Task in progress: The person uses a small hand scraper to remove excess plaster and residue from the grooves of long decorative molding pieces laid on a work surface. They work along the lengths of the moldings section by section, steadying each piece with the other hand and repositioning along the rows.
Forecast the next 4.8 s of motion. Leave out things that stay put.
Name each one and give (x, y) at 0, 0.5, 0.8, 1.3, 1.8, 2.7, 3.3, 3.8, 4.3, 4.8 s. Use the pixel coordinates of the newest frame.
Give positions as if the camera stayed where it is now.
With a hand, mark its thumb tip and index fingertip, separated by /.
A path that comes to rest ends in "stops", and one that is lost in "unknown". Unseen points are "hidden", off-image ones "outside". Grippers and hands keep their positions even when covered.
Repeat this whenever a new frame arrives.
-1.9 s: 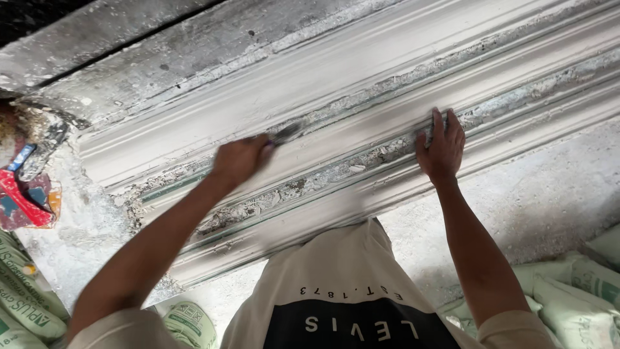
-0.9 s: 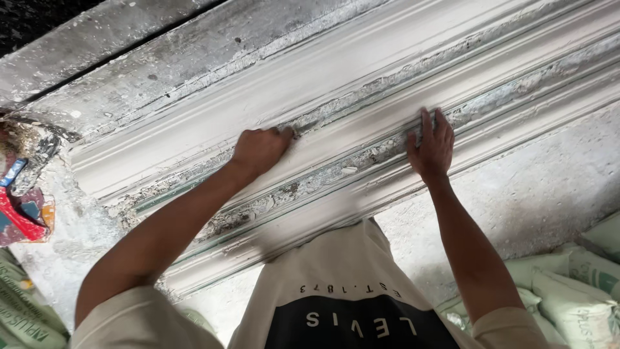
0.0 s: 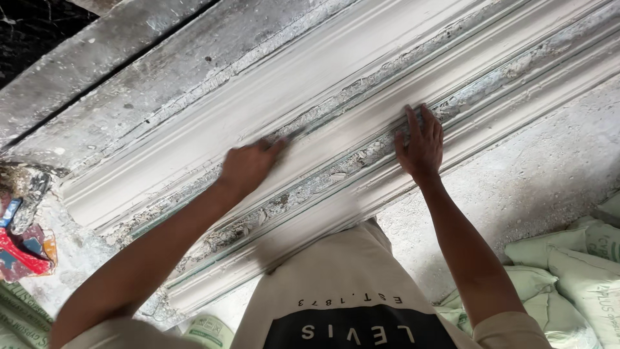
small hand scraper with purple handle: (283, 142) (345, 97) (272, 156) (418, 64) (356, 85) (418, 66) (445, 58) (361, 91) outside (370, 82)
left hand: (271, 159)/(283, 138) (342, 108)/(344, 102) (249, 182)/(263, 156) (415, 73)/(411, 69) (343, 105)/(341, 84) (404, 73)/(409, 59) (441, 69)/(452, 55) (359, 103)/(349, 99) outside (381, 87)/(359, 85)
right hand: (400, 131)/(409, 105) (398, 128)/(407, 102) (393, 132)/(407, 105) (395, 139)/(404, 115) (502, 65)/(515, 39) (504, 63)/(521, 33) (502, 65)/(521, 38) (505, 68)/(518, 42) (495, 83)/(513, 50) (590, 17)/outside

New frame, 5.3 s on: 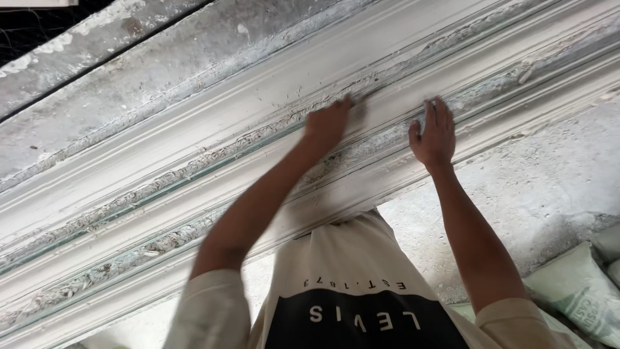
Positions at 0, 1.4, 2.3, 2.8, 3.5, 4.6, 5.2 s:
small hand scraper with purple handle: (353, 100) (486, 43) (450, 52) (456, 46) (398, 85) (463, 51) (437, 54)
left hand: (341, 119)/(349, 92) (478, 47)/(480, 38) (445, 64)/(446, 43) (457, 54)/(446, 45) (388, 99)/(405, 76) (443, 70)/(460, 50) (424, 71)/(432, 53)
right hand: (415, 120)/(428, 97) (397, 133)/(413, 108) (514, 74)/(530, 48) (499, 82)/(520, 58) (609, 27)/outside (615, 29)/outside (612, 28)/outside

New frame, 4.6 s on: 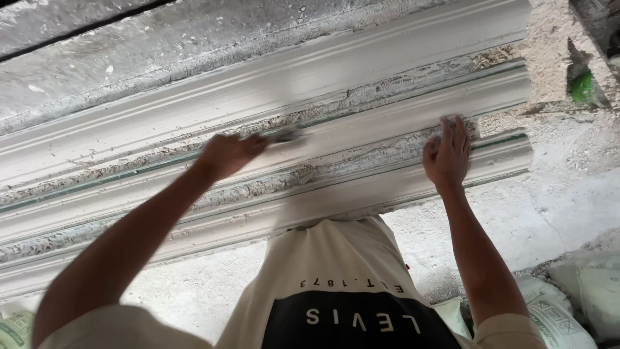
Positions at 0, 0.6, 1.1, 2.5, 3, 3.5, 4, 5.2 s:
small hand scraper with purple handle: (273, 138) (248, 136) (331, 114) (331, 127) (332, 116) (372, 102) (357, 104) (368, 105)
left hand: (250, 152)/(267, 138) (230, 151)/(242, 134) (329, 122)/(330, 108) (319, 139)/(335, 125) (332, 124)/(331, 110) (360, 107)/(357, 95) (352, 109)/(349, 107) (358, 117)/(363, 101)
right hand: (432, 140)/(445, 118) (429, 138)/(444, 115) (431, 136)/(446, 113) (426, 138)/(445, 117) (427, 139)/(445, 118) (424, 140)/(441, 119) (465, 127)/(492, 107) (464, 127)/(490, 108)

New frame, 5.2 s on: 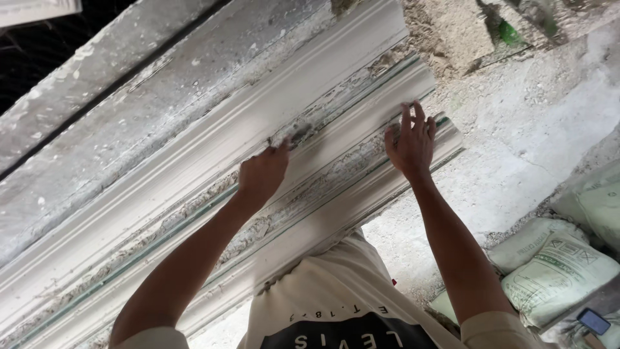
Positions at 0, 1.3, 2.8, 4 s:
small hand scraper with purple handle: (292, 142) (332, 113) (346, 117) (335, 109)
left hand: (286, 156)/(287, 138) (325, 122)/(329, 108) (336, 135)/(340, 119) (339, 113)/(331, 95)
right hand: (390, 126)/(405, 101) (393, 122)/(406, 96) (386, 121)/(403, 93) (407, 103)/(431, 71)

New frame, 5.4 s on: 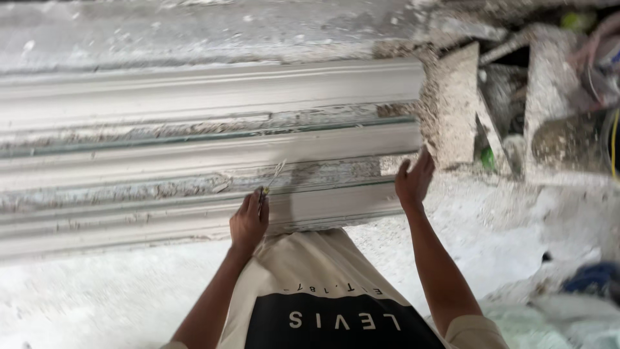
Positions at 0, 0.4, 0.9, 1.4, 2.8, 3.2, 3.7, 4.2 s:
small hand scraper with purple handle: (263, 197) (216, 195) (103, 276) (2, 317) outside outside outside outside
left hand: (267, 199)/(260, 188) (223, 210)/(210, 198) (106, 285)/(117, 279) outside/(16, 310) outside outside outside outside
right hand: (407, 157)/(427, 141) (315, 162)/(313, 158) (157, 239)/(155, 234) (21, 308)/(9, 294) outside outside outside outside

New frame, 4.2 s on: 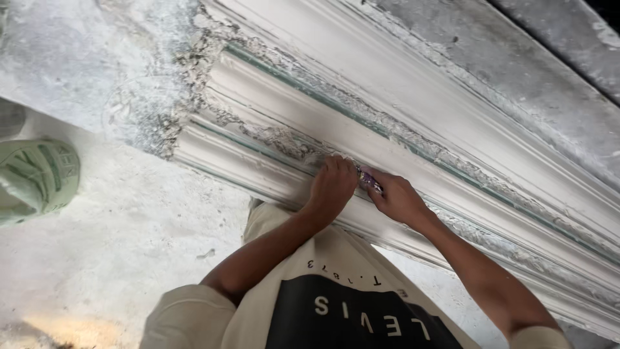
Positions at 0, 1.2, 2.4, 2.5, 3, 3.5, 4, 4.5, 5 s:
small hand scraper with purple handle: (359, 174) (326, 163) (285, 122) (337, 151) (303, 133) (369, 161) (414, 192) (427, 203) (393, 170)
left hand: (326, 170)/(322, 163) (331, 181)/(324, 173) (277, 129)/(297, 127) (326, 152)/(353, 153) (297, 138)/(316, 133) (354, 155)/(373, 159) (395, 189)/(417, 187) (418, 207)/(431, 202) (391, 176)/(393, 164)
right hand: (357, 182)/(350, 161) (330, 192)/(339, 162) (424, 223)/(442, 218) (424, 222)/(442, 218) (422, 222)/(441, 217) (439, 225)/(457, 221) (462, 236)/(475, 230) stops

